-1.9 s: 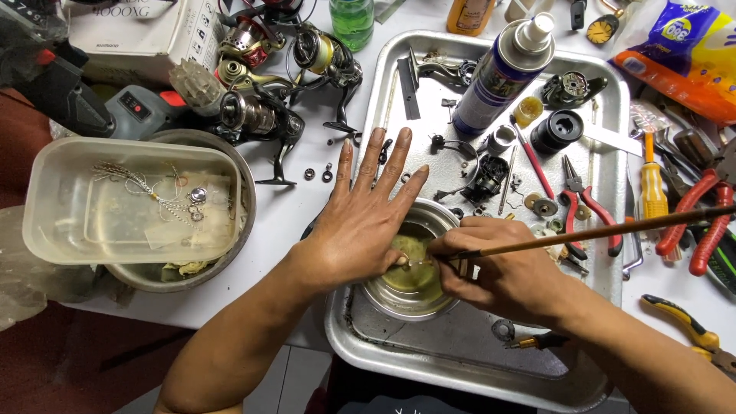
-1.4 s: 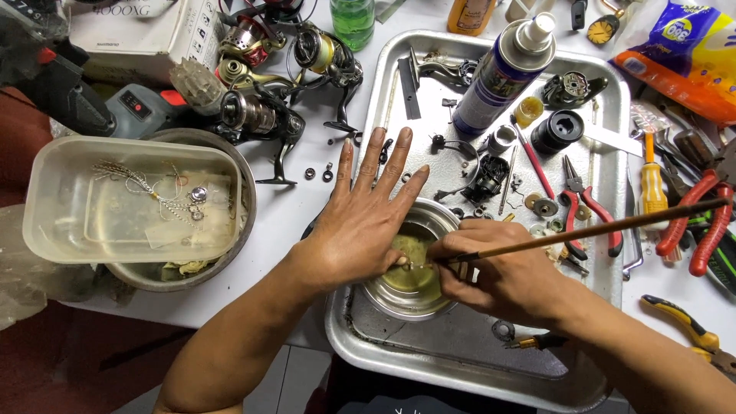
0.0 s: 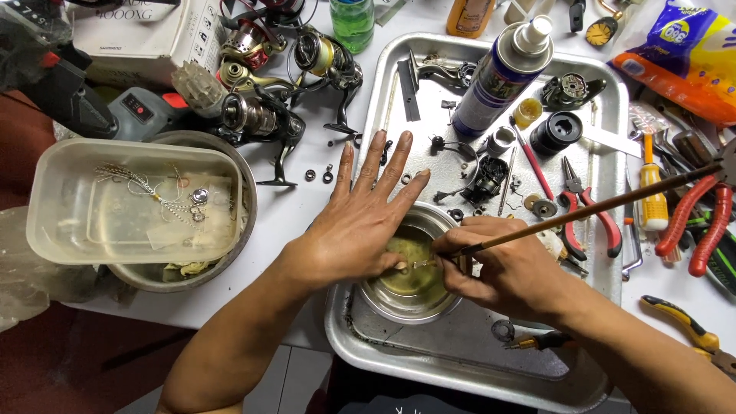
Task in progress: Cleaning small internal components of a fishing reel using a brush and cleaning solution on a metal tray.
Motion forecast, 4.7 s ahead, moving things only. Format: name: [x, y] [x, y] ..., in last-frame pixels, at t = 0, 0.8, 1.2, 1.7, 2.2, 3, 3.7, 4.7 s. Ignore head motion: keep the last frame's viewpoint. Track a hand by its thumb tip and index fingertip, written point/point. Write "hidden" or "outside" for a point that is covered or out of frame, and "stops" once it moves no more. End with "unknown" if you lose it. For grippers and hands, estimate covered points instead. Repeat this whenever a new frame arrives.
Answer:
long wooden-handled paintbrush: [563, 219] [568, 229] [567, 240] [565, 245] [566, 243] [565, 253] [564, 244] [564, 237]
right hand: [441, 268]/[437, 256] [435, 270]/[431, 256] [436, 269]/[430, 254] [433, 274]/[426, 258] [432, 280]/[423, 263] stops

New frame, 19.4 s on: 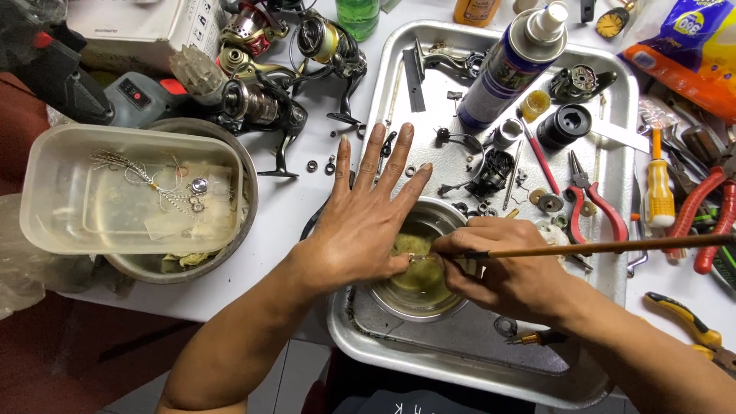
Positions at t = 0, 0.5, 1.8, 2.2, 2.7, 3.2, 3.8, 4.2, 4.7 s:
long wooden-handled paintbrush: [569, 250] [571, 247] [587, 201] [602, 228] [625, 226] [619, 284] [603, 308] [607, 307] [597, 329]
small metal ball bearing: [412, 258] [412, 263] hidden hidden [441, 233] [444, 234] [440, 229] [442, 227] [473, 265]
left hand: [408, 266]/[432, 161] [409, 266]/[433, 161] [410, 269]/[410, 255] [417, 255]/[405, 260] [437, 237]/[429, 232] [440, 233]/[431, 232] [440, 232]/[429, 234] [440, 229]/[430, 234] [480, 262]/[475, 254]
right hand: [441, 268]/[434, 256] [439, 271]/[434, 263] [476, 243]/[470, 239] [507, 253]/[496, 247] [533, 251]/[512, 249] [541, 264]/[521, 254] [501, 276]/[489, 263] [519, 264]/[506, 256] [478, 277]/[479, 259]

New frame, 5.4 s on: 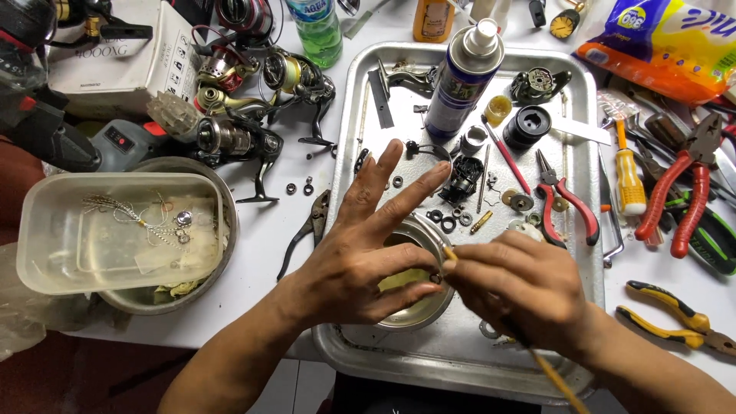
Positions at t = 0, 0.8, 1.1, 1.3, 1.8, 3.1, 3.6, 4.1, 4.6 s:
long wooden-handled paintbrush: [508, 324] [515, 301] [510, 301] [505, 302] [513, 302] [506, 310] [508, 305] [505, 305] [502, 304]
small metal ball bearing: [436, 277] [423, 239] [419, 239] [417, 241] [412, 240] [407, 238] [405, 234] stops
left hand: [444, 282]/[443, 267] [418, 246]/[415, 231] [415, 246]/[415, 230] [413, 248]/[413, 232] [408, 252]/[408, 235] [403, 249]/[403, 235] [403, 244]/[401, 232] stops
right hand: [458, 284]/[449, 263] [471, 296]/[449, 265] [472, 301]/[443, 265] [468, 301]/[436, 266] [471, 293]/[445, 268] [460, 300]/[433, 267] [464, 307]/[434, 255] [458, 308]/[436, 256] [449, 306]/[430, 258]

